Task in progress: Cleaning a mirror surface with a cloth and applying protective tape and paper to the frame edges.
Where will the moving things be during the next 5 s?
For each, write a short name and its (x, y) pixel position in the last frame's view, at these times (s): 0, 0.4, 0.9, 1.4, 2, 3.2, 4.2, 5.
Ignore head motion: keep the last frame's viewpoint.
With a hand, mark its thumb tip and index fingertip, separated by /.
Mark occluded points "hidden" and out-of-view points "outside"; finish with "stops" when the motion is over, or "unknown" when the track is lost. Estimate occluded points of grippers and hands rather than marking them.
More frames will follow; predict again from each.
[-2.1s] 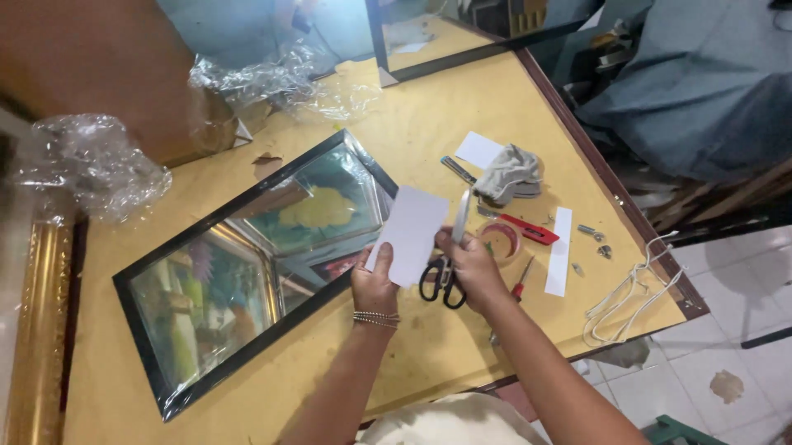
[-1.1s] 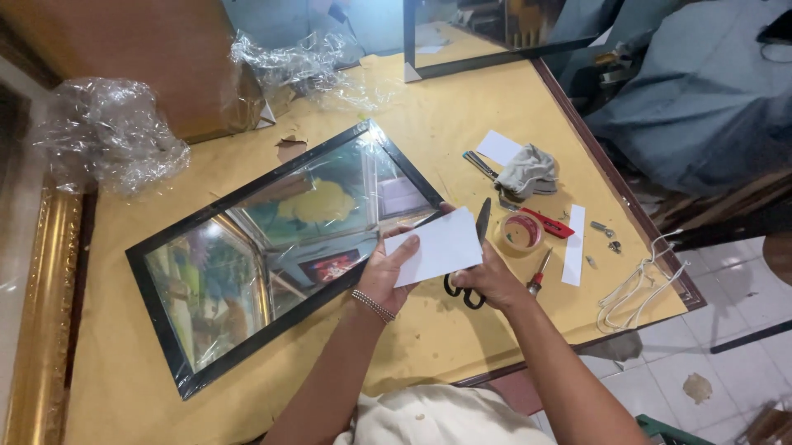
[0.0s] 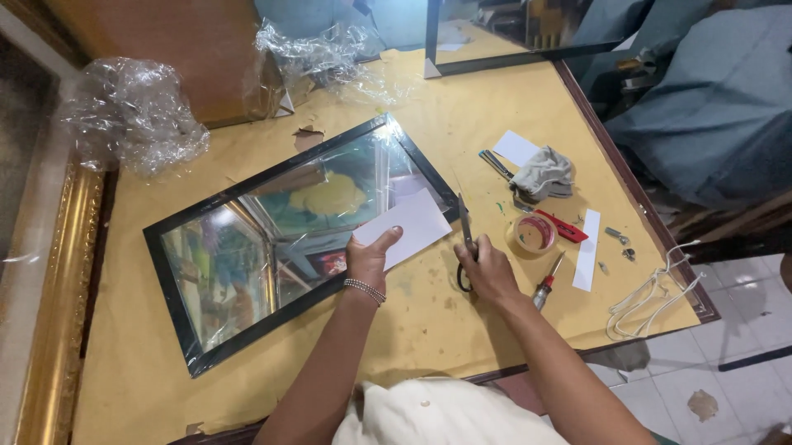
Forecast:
black-handled scissors: (467, 241) (463, 255) (465, 264) (461, 267) (465, 265) (476, 278) stops
white paper card: (403, 230) (397, 227) (409, 216) (422, 208) (442, 221) (459, 243) (452, 225) (455, 229)
left hand: (404, 227)/(384, 218) (397, 227)/(376, 220) (412, 212)/(389, 207) (426, 207)/(403, 200) (448, 221)/(428, 212) (460, 243)/(439, 230) (454, 229)/(438, 217) (451, 233)/(439, 213)
right hand: (456, 245)/(475, 258) (449, 271)/(462, 262) (464, 295)/(467, 267) (452, 287)/(453, 272) (452, 281)/(455, 269) (462, 292)/(463, 287) (460, 290)/(457, 286) (458, 297)/(460, 280)

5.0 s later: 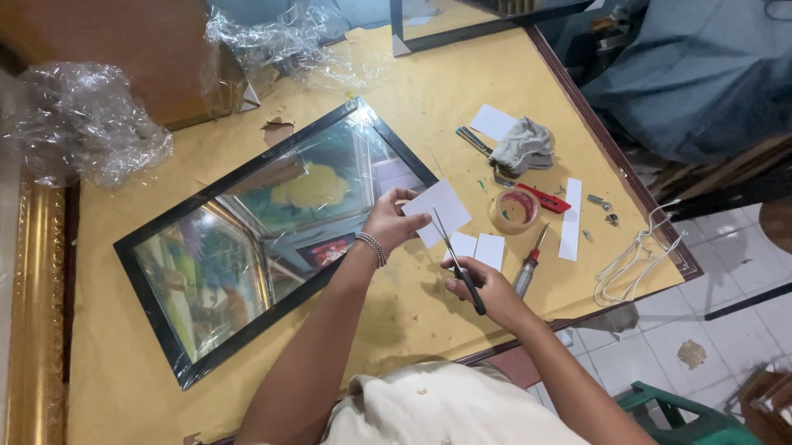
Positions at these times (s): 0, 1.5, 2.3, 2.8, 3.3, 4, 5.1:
black-handled scissors: (455, 262) (468, 259) (486, 288) (535, 263) (523, 240) (567, 251) (623, 171)
white paper card: (436, 213) (453, 216) (461, 241) (463, 248) (478, 247) (517, 252) (588, 205)
small white paper piece: (490, 252) (490, 252) (490, 252) (490, 252) (489, 260) hidden (589, 212)
small white paper piece: (462, 247) (462, 247) (462, 247) (462, 247) (484, 264) hidden (588, 217)
left hand: (431, 217)/(418, 198) (447, 218)/(431, 191) (468, 250)/(456, 229) (469, 249)/(444, 227) (486, 256)/(463, 239) (516, 272)/(507, 240) (589, 204)/(577, 189)
right hand: (442, 283)/(444, 264) (454, 281)/(456, 271) (472, 290)/(473, 292) (515, 265)/(527, 253) (499, 257)/(507, 245) (560, 251)/(565, 251) (625, 185)/(631, 176)

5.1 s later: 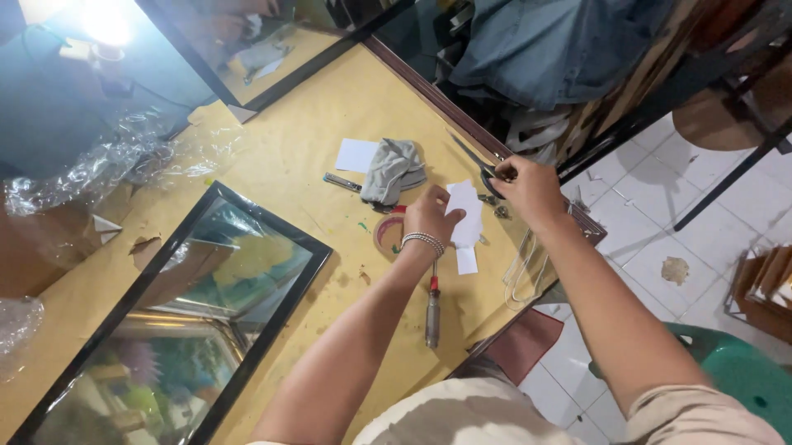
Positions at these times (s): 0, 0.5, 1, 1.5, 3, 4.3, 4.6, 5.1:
black-framed mirror: (167, 340) (167, 340) (167, 340) (167, 340) (116, 346) (42, 384) (32, 393) (25, 399)
black-handled scissors: (485, 167) (468, 170) stops
white paper card: (463, 216) (460, 217) (438, 211) (314, 212) (272, 207) (222, 219) (220, 224) (211, 228)
left hand: (463, 216)/(447, 204) (456, 214)/(448, 209) (426, 207)/(425, 203) (261, 263)/(260, 264) (96, 252)/(107, 226) (216, 244)/(202, 216) (204, 242)/(199, 225) (200, 242)/(198, 229)
right hand: (491, 182)/(494, 170) (484, 179)/(481, 173) (437, 208)/(435, 194) (323, 206)/(330, 224) (286, 202)/(278, 219) (230, 234)/(252, 217) (233, 236)/(255, 220) (227, 297)/(231, 240)

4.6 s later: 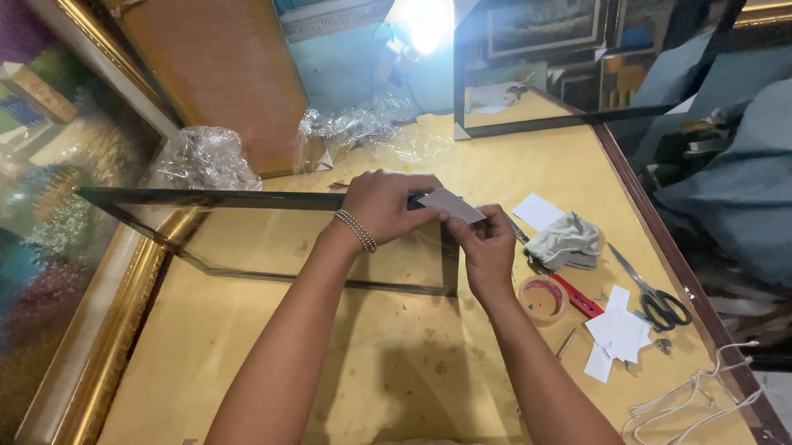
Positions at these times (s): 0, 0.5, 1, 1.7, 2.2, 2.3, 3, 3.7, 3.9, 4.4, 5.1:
black-framed mirror: (295, 240) (282, 242) (265, 240) (262, 225) (260, 230) (256, 237) (234, 317) (234, 327) (234, 327) (211, 278) (219, 262)
metal stapler with blue tip: (521, 235) (521, 235) (521, 235) (510, 226) (513, 204) (513, 226) (461, 329) (450, 362) (444, 362) (499, 299) (489, 252)
white paper card: (450, 206) (450, 206) (446, 205) (448, 203) (453, 216) (452, 229) (441, 365) (437, 388) (436, 387) (431, 281) (440, 243)
left hand: (441, 212)/(441, 199) (436, 210)/(437, 201) (436, 213)/(445, 193) (435, 207)/(447, 192) (439, 223)/(450, 207) (438, 235)/(446, 221) (427, 350)/(432, 340) (429, 376)/(430, 359) (427, 377)/(430, 358) (422, 283)/(428, 268) (424, 241)/(418, 236)
right hand: (447, 219)/(468, 218) (425, 259)/(462, 221) (451, 221)/(463, 200) (512, 221)/(515, 218) (519, 154)/(501, 171) (513, 175)/(501, 201) (462, 368)/(449, 302) (446, 370)/(444, 346) (439, 372)/(437, 346) (496, 261)/(496, 281) (459, 238)/(463, 234)

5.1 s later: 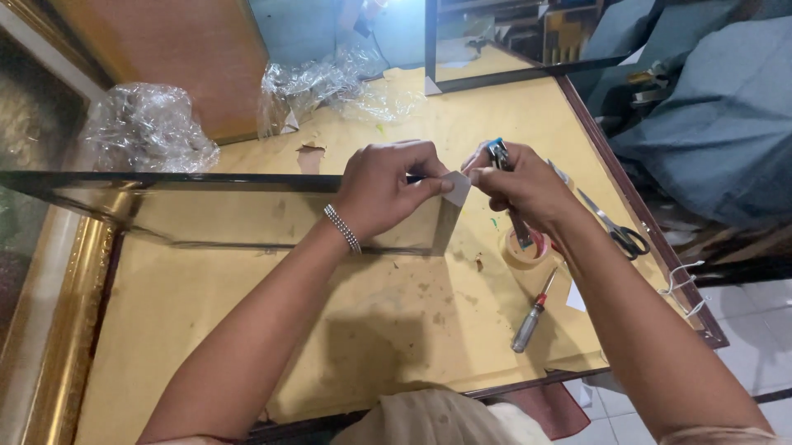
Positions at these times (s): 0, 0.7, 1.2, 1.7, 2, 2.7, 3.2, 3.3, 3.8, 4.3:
black-framed mirror: (254, 213) (269, 207) (267, 209) (238, 230) (230, 267) (227, 293) (229, 291) (225, 281) (270, 213) (311, 137)
metal stapler with blue tip: (510, 192) (497, 195) (477, 192) (502, 233) (469, 251) (438, 311) (459, 288) (470, 292) (491, 169) (552, 170)
white paper card: (455, 188) (452, 177) (457, 183) (451, 237) (443, 288) (439, 328) (439, 320) (439, 304) (455, 167) (554, 145)
left hand: (443, 185)/(437, 181) (445, 179)/(440, 170) (452, 187)/(440, 168) (443, 239)/(442, 218) (434, 295)/(433, 272) (424, 336)/(423, 311) (429, 332)/(423, 303) (430, 316)/(427, 282) (206, 202)/(166, 197) (233, 51)/outside
right hand: (471, 182)/(474, 179) (468, 167)/(473, 178) (454, 192)/(454, 173) (494, 179)/(468, 195) (459, 280)/(454, 240) (434, 329)/(422, 296) (433, 332)/(434, 283) (432, 311)/(436, 289) (463, 164)/(462, 160) (558, 143)/(551, 145)

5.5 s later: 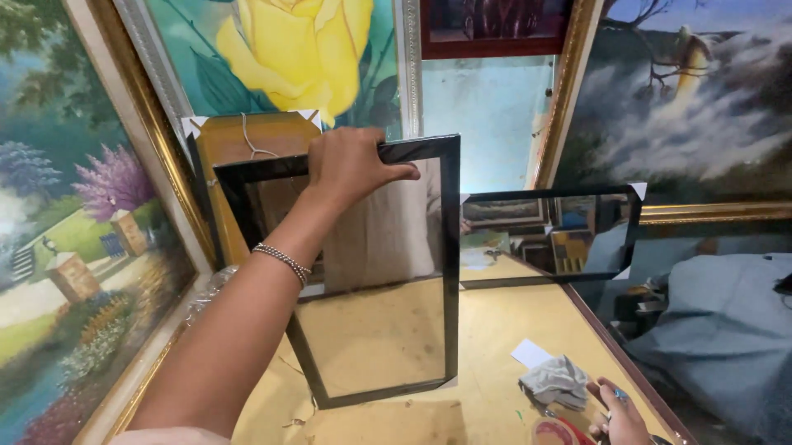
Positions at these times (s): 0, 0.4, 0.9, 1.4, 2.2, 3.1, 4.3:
black-framed mirror: (361, 278) (363, 263) (392, 270) (391, 257) (378, 294) (363, 304) (373, 315)
metal stapler with blue tip: (615, 405) outside outside (658, 412) (518, 270) (499, 284) (521, 333)
white paper card: (450, 382) (462, 379) (469, 377) (470, 370) hidden hidden hidden
small white paper piece: hidden hidden outside (622, 420) (502, 199) (500, 218) (490, 324)
left hand: (421, 176)/(368, 165) (440, 152)/(390, 161) (507, 224)/(457, 220) (478, 207)/(423, 202) (467, 197)/(472, 189) (489, 229)/(457, 209) (482, 327)/(499, 292)
right hand: (609, 384)/(597, 384) (622, 402)/(624, 404) outside (634, 399)/(639, 401) (511, 225)/(514, 227) (484, 266)/(524, 225) (492, 323)/(495, 314)

